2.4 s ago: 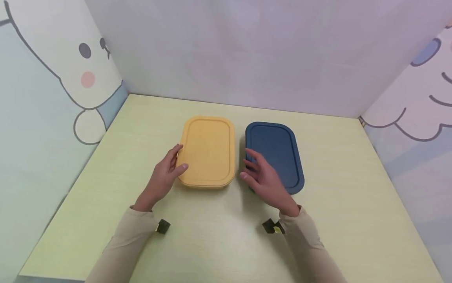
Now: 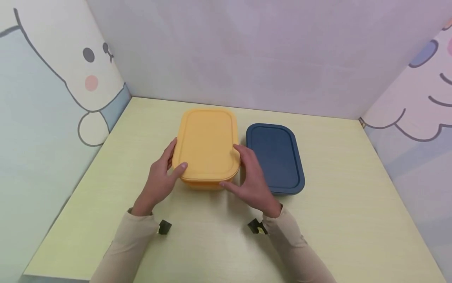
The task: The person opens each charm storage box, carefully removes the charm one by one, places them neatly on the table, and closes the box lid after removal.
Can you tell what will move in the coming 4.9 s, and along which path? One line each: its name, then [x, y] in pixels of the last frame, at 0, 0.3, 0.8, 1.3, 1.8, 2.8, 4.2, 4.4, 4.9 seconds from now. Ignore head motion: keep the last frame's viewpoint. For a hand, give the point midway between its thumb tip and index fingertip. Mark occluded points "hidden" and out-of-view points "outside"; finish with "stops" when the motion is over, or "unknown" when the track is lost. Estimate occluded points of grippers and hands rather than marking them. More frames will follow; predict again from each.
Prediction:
yellow box lid: [207, 145] [206, 143] [205, 140] [209, 128] [205, 141] [146, 150] [149, 153] stops
left hand: [179, 150] [171, 144] [160, 142] [169, 148] [171, 149] [115, 145] [164, 145] [202, 156] [258, 178]
right hand: [226, 165] [230, 161] [238, 154] [236, 156] [232, 158] [289, 160] [295, 162] [295, 163] [295, 166]

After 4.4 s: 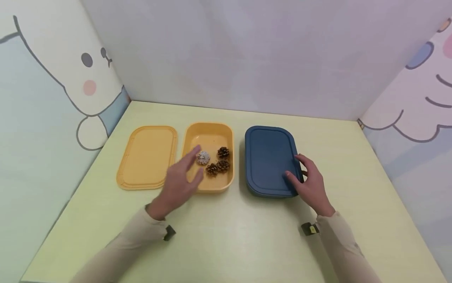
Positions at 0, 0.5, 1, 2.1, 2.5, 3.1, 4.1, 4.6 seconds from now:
dark blue box lid: [273, 160] [272, 160] [272, 160] [273, 158] [275, 155] [283, 151] [299, 133] [285, 151]
left hand: [200, 159] [257, 181] [260, 178] [260, 172] [258, 167] [253, 156] [256, 149] [250, 148]
right hand: [293, 165] [294, 168] [294, 167] [296, 162] [306, 159] [327, 156] [329, 155] [313, 157]

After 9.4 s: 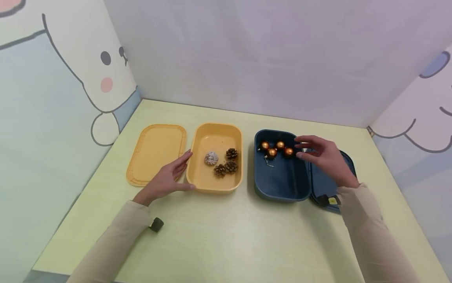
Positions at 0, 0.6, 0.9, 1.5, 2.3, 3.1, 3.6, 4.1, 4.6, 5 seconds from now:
brown pine cone charm: [220, 171] [220, 171] [220, 171] [220, 169] [218, 169] [206, 180] [204, 207] [203, 207] [200, 208] [199, 209]
right hand: [298, 146] [258, 154] [236, 160] [220, 170] [216, 172] [203, 184] [202, 210] [202, 209] [200, 209] [198, 211]

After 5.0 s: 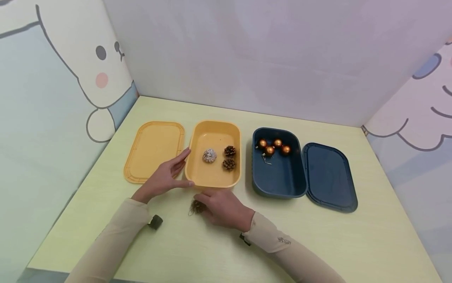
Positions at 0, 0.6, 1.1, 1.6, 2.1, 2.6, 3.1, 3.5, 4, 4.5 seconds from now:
right hand: [197, 208] [199, 207] [197, 200] [200, 164] [204, 147] [206, 153] [206, 156] [205, 154] [205, 152] [207, 158]

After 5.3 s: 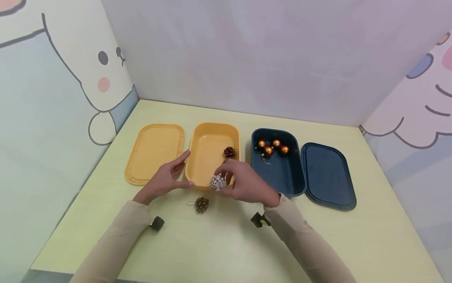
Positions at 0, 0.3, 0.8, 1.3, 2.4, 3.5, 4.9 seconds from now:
white frosted pine cone charm: [218, 182] [218, 191] [218, 203] [218, 206] [215, 207] stops
right hand: [215, 187] [216, 196] [216, 207] [218, 211] [216, 210] [217, 172] [229, 165]

